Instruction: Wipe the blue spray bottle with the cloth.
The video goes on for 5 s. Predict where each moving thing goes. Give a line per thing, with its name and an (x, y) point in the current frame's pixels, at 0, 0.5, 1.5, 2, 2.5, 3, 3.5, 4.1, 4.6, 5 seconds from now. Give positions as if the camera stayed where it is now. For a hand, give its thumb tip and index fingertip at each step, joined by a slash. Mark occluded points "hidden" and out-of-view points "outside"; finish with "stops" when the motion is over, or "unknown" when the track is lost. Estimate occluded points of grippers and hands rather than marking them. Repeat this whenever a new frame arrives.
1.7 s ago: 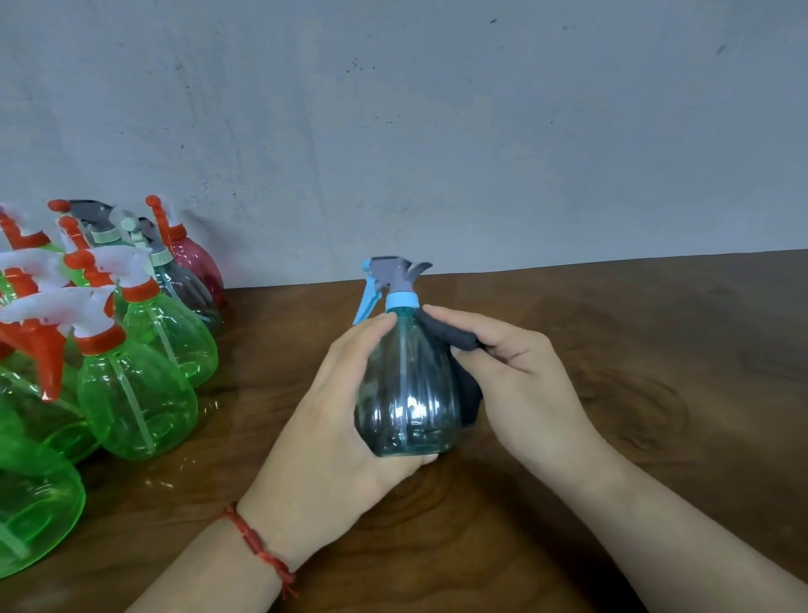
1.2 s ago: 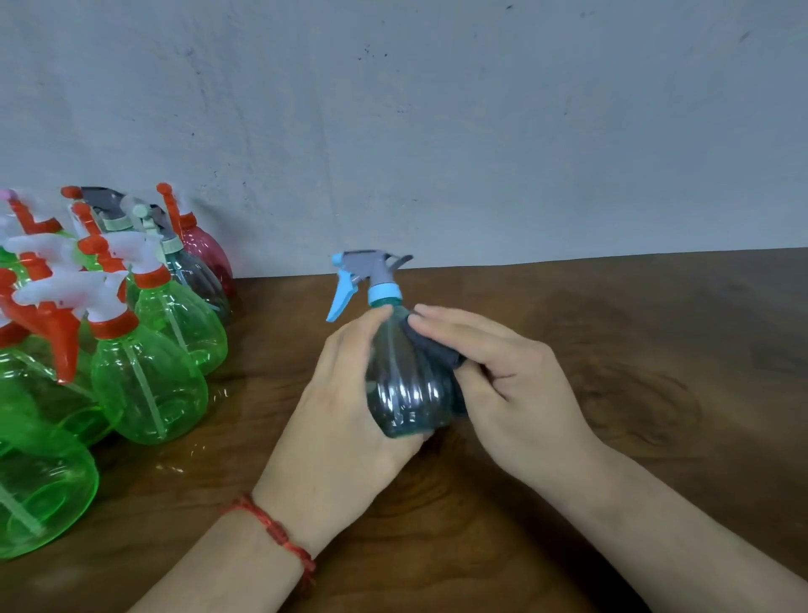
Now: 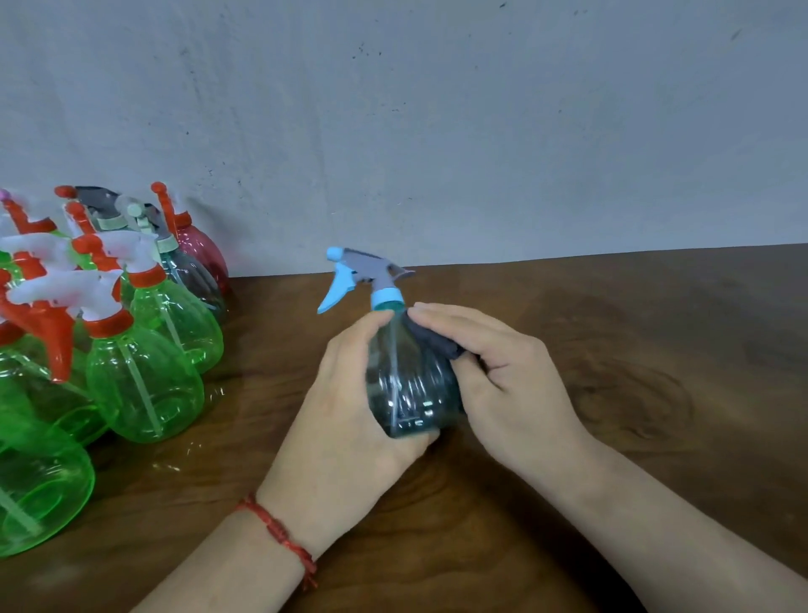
blue spray bottle: (407, 360) (406, 357) (348, 332) (426, 358) (347, 337) (420, 349) (353, 330) (365, 344) (327, 320) (364, 309)
dark grey cloth: (437, 344) (442, 345) (423, 380) (472, 343) (423, 386) (468, 344) (408, 373) (421, 356) (397, 395) (421, 408)
left hand: (441, 431)/(401, 315) (437, 434)/(410, 314) (411, 402)/(350, 284) (458, 452)/(423, 316) (412, 400)/(346, 293) (450, 441)/(411, 304) (413, 395)/(349, 291) (344, 316)/(378, 312) (334, 310)/(249, 263) (388, 342)/(303, 236)
right hand: (464, 350)/(417, 311) (462, 342)/(420, 302) (447, 359)/(399, 321) (478, 332)/(435, 298) (451, 368)/(395, 332) (470, 340)/(432, 300) (443, 369)/(380, 343) (453, 361)/(391, 332) (412, 377)/(382, 332) (436, 377)/(394, 344)

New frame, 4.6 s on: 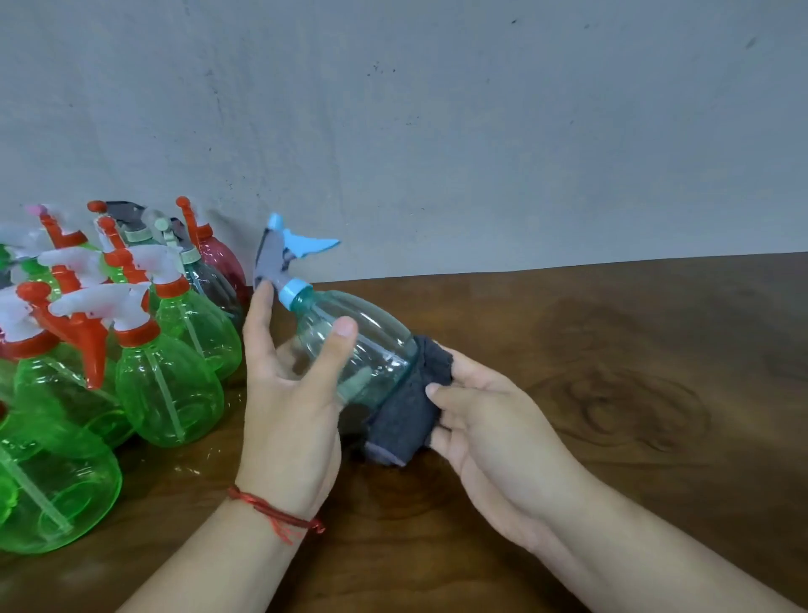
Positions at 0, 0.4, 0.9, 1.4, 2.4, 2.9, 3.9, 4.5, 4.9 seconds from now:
blue spray bottle: (343, 331) (379, 322) (363, 304) (393, 361) (433, 389) (434, 397) (396, 365) (406, 374) (397, 352)
dark grey cloth: (410, 404) (434, 418) (405, 435) (454, 370) (480, 315) (492, 323) (500, 343) (477, 351) (458, 385)
left hand: (351, 322)/(269, 277) (403, 354)/(322, 252) (385, 357)/(341, 257) (431, 389)/(367, 285) (469, 439)/(453, 338) (457, 441)/(455, 346) (419, 374)/(391, 305) (431, 383)/(402, 308) (386, 335)/(377, 315)
right hand: (425, 387)/(397, 343) (448, 388)/(408, 355) (438, 399)/(394, 378) (468, 357)/(439, 327) (517, 323)/(465, 285) (526, 321)/(473, 294) (534, 312)/(503, 272) (501, 327)/(475, 289) (466, 347)/(439, 315)

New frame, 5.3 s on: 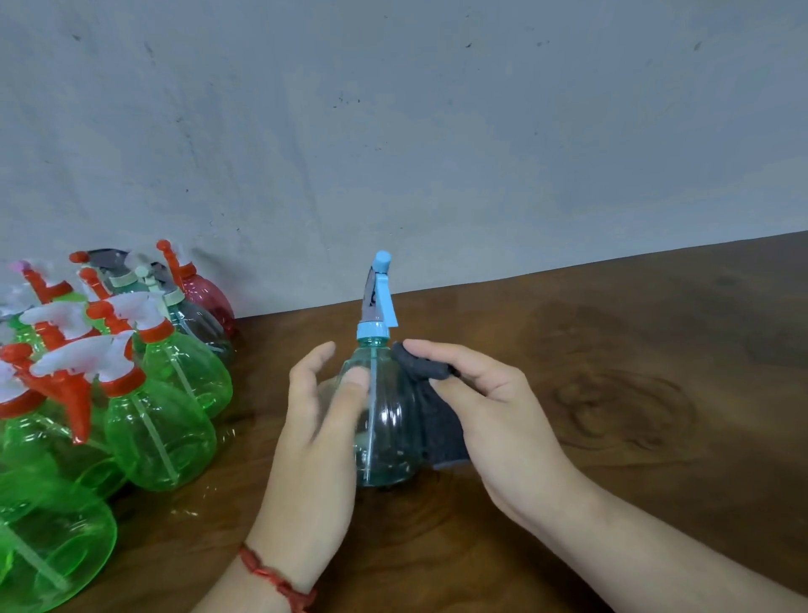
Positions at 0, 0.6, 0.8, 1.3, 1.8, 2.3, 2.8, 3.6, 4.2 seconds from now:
blue spray bottle: (376, 392) (386, 397) (418, 421) (432, 430) (436, 438) (417, 430) (398, 405) (282, 490) (60, 558)
dark grey cloth: (434, 404) (437, 393) (485, 311) (416, 329) (475, 337) (445, 347) (467, 361) (386, 476) (244, 532)
left hand: (364, 363)/(340, 336) (408, 389)/(329, 305) (446, 430)/(408, 333) (452, 407)/(393, 330) (431, 423)/(401, 337) (420, 402)/(375, 329) (404, 389)/(351, 317) (302, 491)/(254, 411) (120, 562)/(78, 494)
right hand: (441, 365)/(409, 341) (452, 354)/(425, 324) (505, 328)/(482, 291) (458, 353)/(423, 323) (494, 328)/(465, 294) (486, 345)/(440, 337) (503, 345)/(458, 335) (351, 456)/(324, 409) (146, 544)/(108, 475)

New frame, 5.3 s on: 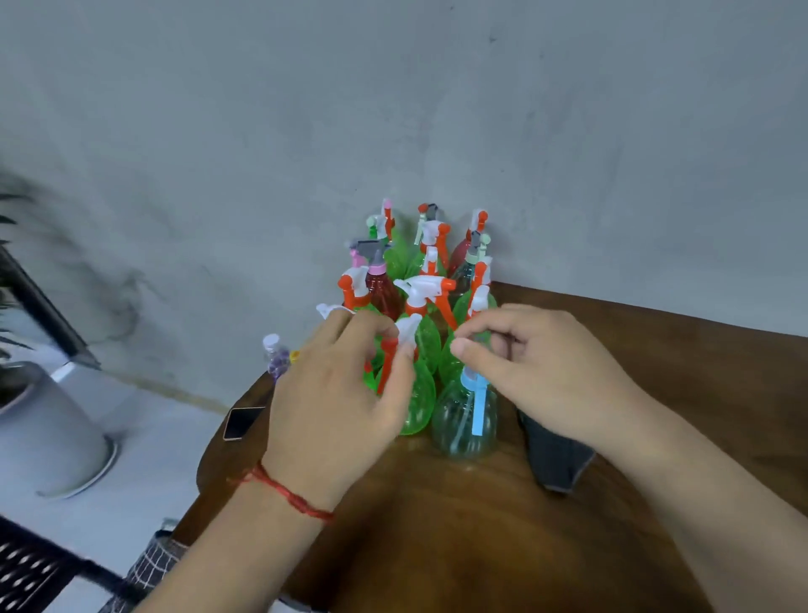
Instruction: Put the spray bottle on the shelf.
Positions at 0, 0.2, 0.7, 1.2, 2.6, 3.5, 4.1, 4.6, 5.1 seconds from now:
blue spray bottle: (466, 407) (476, 423) (505, 485) (488, 543) outside outside stops
green spray bottle: (412, 386) (412, 386) (415, 403) (341, 498) outside outside outside stops
green spray bottle: (336, 326) (336, 326) (336, 326) (336, 326) (336, 326) (336, 326) (336, 326) (334, 370) (295, 482)
green spray bottle: (470, 331) (470, 331) (470, 331) (470, 331) (470, 331) (470, 331) (470, 331) (465, 351) (415, 440)
left hand: (407, 344)/(397, 339) (424, 326)/(400, 311) (412, 393)/(393, 366) (315, 531)/(281, 522) outside outside outside (383, 307)/(354, 311) (263, 526)/(280, 516)
right hand: (458, 342)/(457, 344) (457, 376)/(453, 349) (537, 437)/(511, 375) (521, 452)/(534, 449) outside outside (288, 606)/(277, 584) (477, 297)/(479, 279) (491, 396)/(459, 370)

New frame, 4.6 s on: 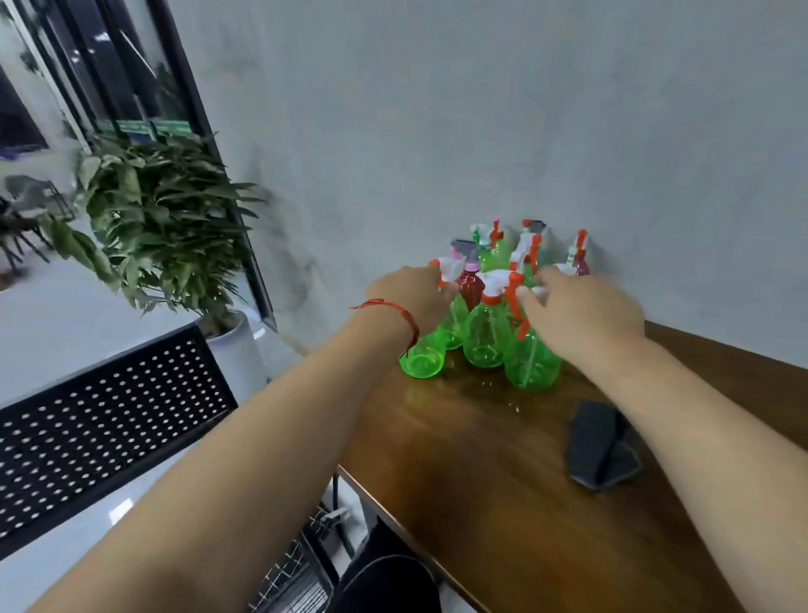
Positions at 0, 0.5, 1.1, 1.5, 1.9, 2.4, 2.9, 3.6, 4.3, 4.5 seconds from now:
green spray bottle: (423, 344) (371, 406) (172, 606) outside outside hidden hidden hidden hidden outside
green spray bottle: (533, 348) (457, 407) (232, 569) (211, 587) (209, 592) (223, 585) stops
green spray bottle: (451, 313) (451, 313) (451, 313) (451, 313) (451, 313) (451, 313) (451, 313) (447, 317) (371, 396) (280, 466)
green spray bottle: (487, 326) (487, 326) (487, 326) (487, 326) (487, 326) (487, 326) (487, 326) (492, 331) (430, 407) (351, 439)
left hand: (452, 280)/(434, 284) (332, 372)/(344, 376) outside/(82, 597) outside outside/(139, 605) (163, 586)/(148, 554) (350, 424)/(343, 390) (451, 264)/(436, 267) (327, 390)/(304, 417) (207, 461)/(182, 503)
right hand: (524, 281)/(537, 273) (496, 338)/(479, 317) (199, 521)/(200, 497) (190, 553)/(197, 546) (181, 568)/(193, 557) (199, 560)/(206, 541) (365, 417)/(367, 413) (508, 289)/(511, 275) (427, 374)/(429, 365) (325, 412)/(330, 394)

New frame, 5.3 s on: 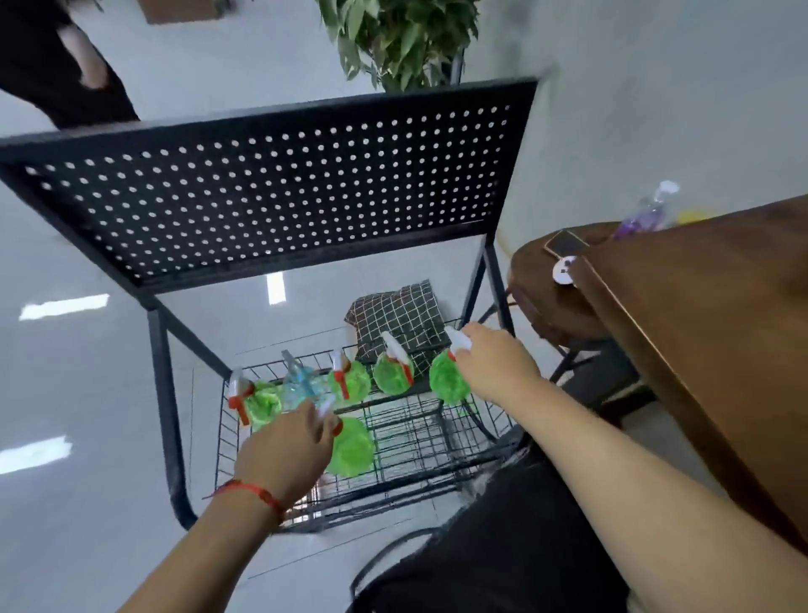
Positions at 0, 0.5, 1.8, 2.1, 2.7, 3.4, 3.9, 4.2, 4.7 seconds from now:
green spray bottle: (346, 442) (275, 433) hidden hidden hidden hidden (250, 444) stops
green spray bottle: (451, 372) (430, 361) stops
green spray bottle: outside outside outside outside outside (798, 348) (435, 383) (395, 419) (360, 419)
clear pale pink spray bottle: outside outside outside outside outside (752, 288) (349, 391) (328, 432) (312, 427)
left hand: (335, 407)/(318, 430) (252, 413)/(245, 402) (442, 336)/(418, 309) outside outside outside/(758, 194) (300, 351)/(288, 360) (301, 396)/(292, 390) (287, 414)/(288, 413)
right hand: (463, 344)/(461, 331) (447, 342)/(437, 322) (687, 364)/(661, 313) outside outside outside (457, 336)/(434, 326) (397, 381)/(384, 381) (360, 403)/(352, 394)

